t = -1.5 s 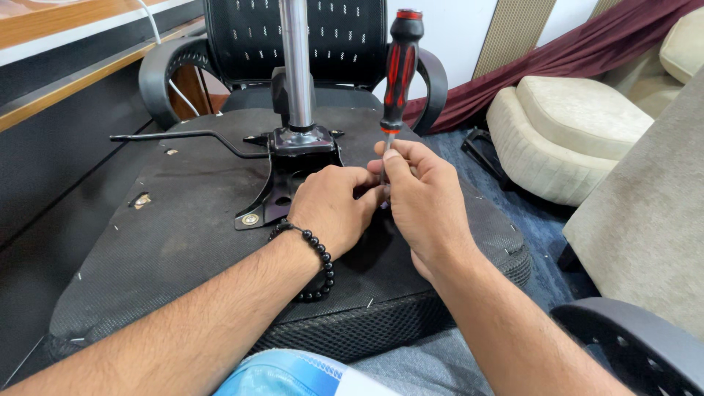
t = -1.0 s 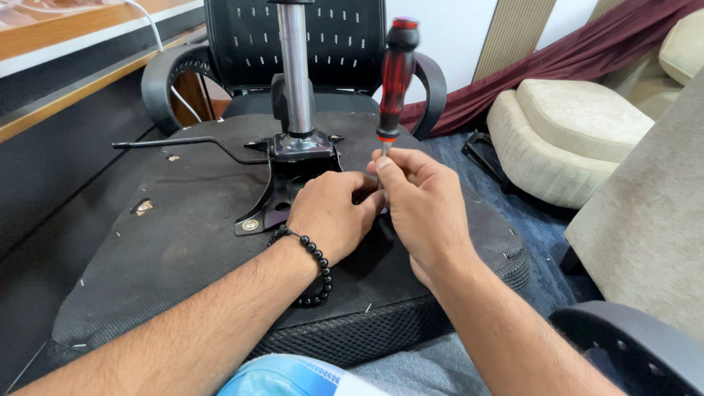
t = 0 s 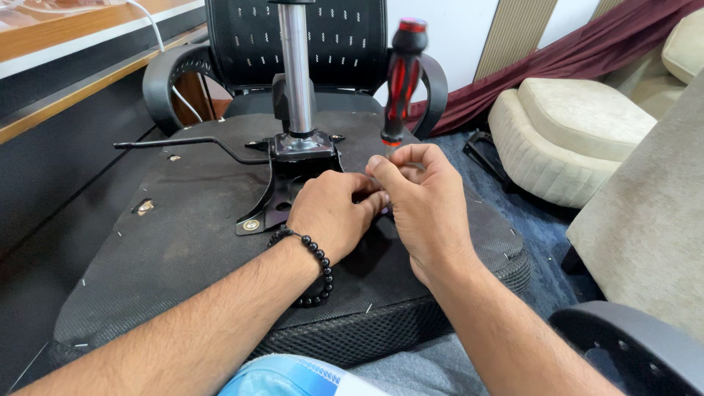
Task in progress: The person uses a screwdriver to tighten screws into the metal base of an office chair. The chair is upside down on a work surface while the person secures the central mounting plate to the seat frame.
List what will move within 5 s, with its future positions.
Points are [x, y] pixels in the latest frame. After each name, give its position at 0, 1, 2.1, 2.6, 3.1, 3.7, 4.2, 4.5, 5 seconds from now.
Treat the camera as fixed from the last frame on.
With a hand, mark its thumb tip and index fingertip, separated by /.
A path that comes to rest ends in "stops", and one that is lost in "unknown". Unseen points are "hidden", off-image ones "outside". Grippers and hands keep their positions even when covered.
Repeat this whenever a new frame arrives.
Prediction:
red and black screwdriver: [396, 113] [401, 113] [386, 108] [384, 111] [401, 111] [397, 116] [377, 107] [384, 111] [387, 109]
right hand: [375, 159]/[386, 155] [385, 158]/[375, 156] [381, 153]/[368, 154] [380, 160]/[372, 163] [379, 156]/[387, 152] [375, 157]/[383, 156] [372, 160]/[378, 150] [370, 158]/[381, 159] [385, 155]/[372, 145]

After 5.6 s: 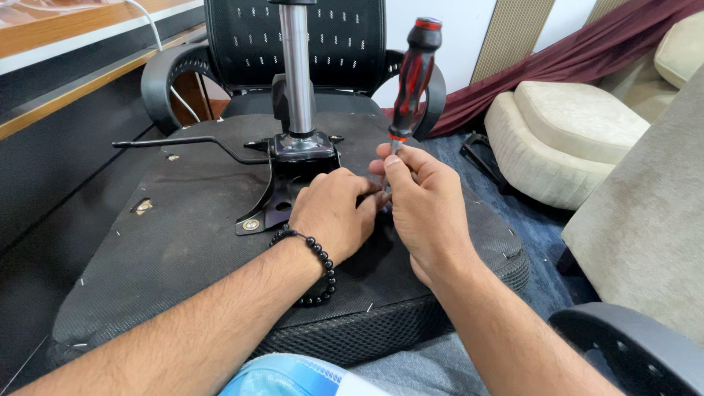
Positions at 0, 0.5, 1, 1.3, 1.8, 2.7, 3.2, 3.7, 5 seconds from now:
red and black screwdriver: [404, 112] [407, 118] [395, 111] [401, 115] [421, 116] [419, 114] [419, 116] [420, 117] [393, 113]
right hand: [391, 158]/[376, 153] [380, 158]/[387, 166] [379, 162]/[379, 161] [375, 161]/[370, 156] [394, 160]/[380, 157] [393, 161]/[380, 158] [393, 159]/[379, 156] [384, 158]/[380, 152] [375, 162]/[378, 161]

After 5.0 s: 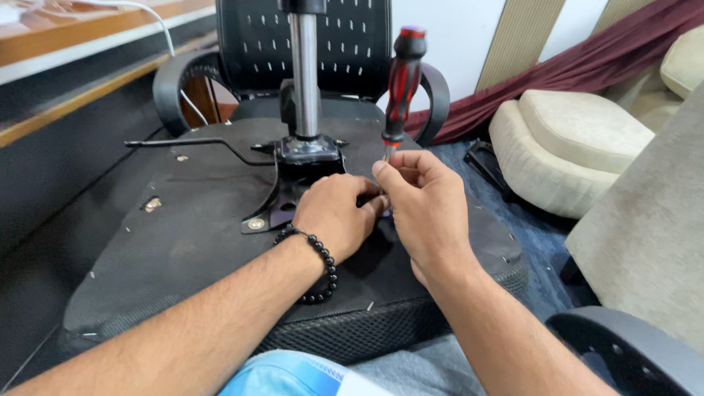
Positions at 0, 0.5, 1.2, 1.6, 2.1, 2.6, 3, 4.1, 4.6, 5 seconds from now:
red and black screwdriver: [396, 118] [407, 116] [393, 122] [407, 121] [382, 118] [399, 118] [402, 120] [389, 123] [390, 134] [399, 125]
right hand: [379, 166]/[381, 165] [393, 162]/[378, 157] [376, 168]/[371, 163] [385, 166]/[376, 166] [384, 167]/[370, 157] [386, 162]/[378, 168] [391, 166]/[375, 161] [376, 169]/[382, 172] [376, 173]/[362, 169] [383, 173]/[373, 165]

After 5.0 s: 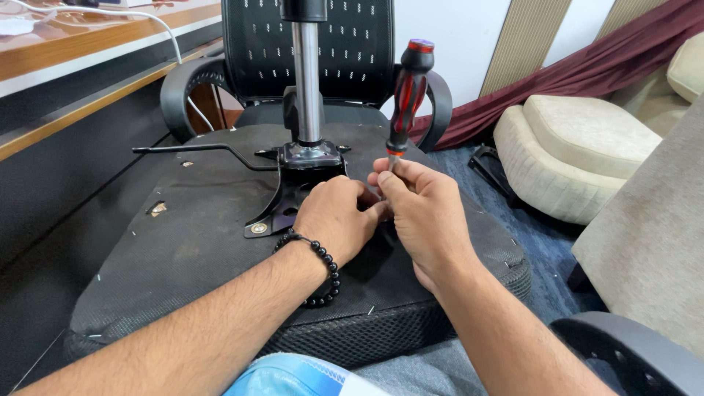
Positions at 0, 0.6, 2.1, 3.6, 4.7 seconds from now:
red and black screwdriver: [400, 129] [385, 123] [409, 129] [392, 125] [380, 123]

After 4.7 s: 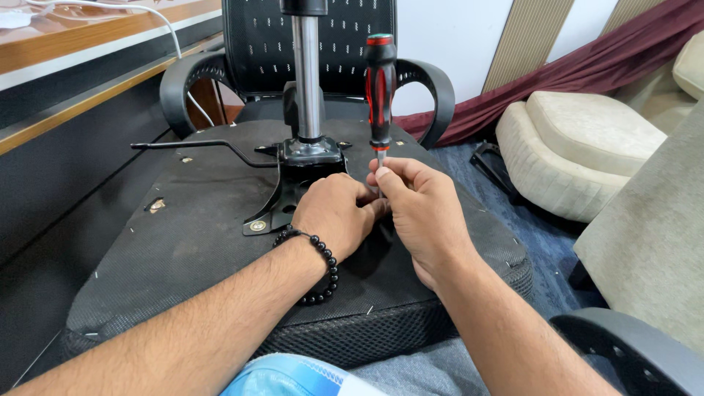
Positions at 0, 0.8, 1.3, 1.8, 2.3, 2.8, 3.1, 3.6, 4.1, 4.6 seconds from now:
red and black screwdriver: [381, 123] [390, 119] [381, 123] [380, 123] [397, 124] [393, 125] [384, 124] [396, 126] [403, 126] [403, 130]

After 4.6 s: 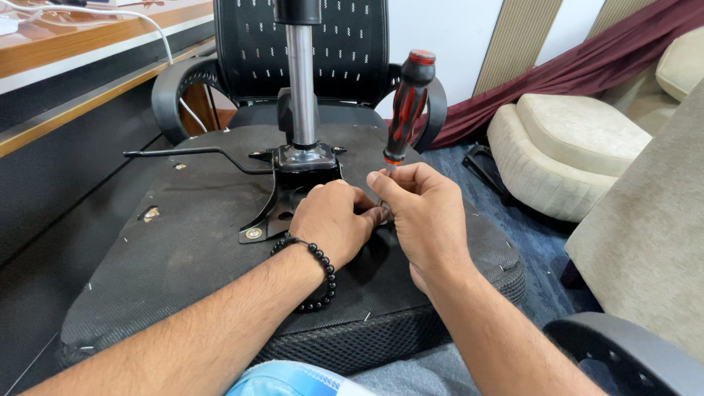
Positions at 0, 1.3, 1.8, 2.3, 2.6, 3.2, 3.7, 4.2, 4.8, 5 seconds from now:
red and black screwdriver: [400, 135] [353, 141] [378, 134] [389, 131] [399, 131] [393, 132] [387, 130] [396, 129] [396, 125] [404, 127]
right hand: [373, 174]/[375, 176] [358, 180]/[373, 165] [371, 173]/[373, 177] [377, 173]/[382, 169] [379, 174]/[388, 174] [378, 175]/[386, 172] [375, 173]/[384, 172] [375, 174]/[384, 170] [389, 168]/[374, 168] [383, 174]/[391, 164]

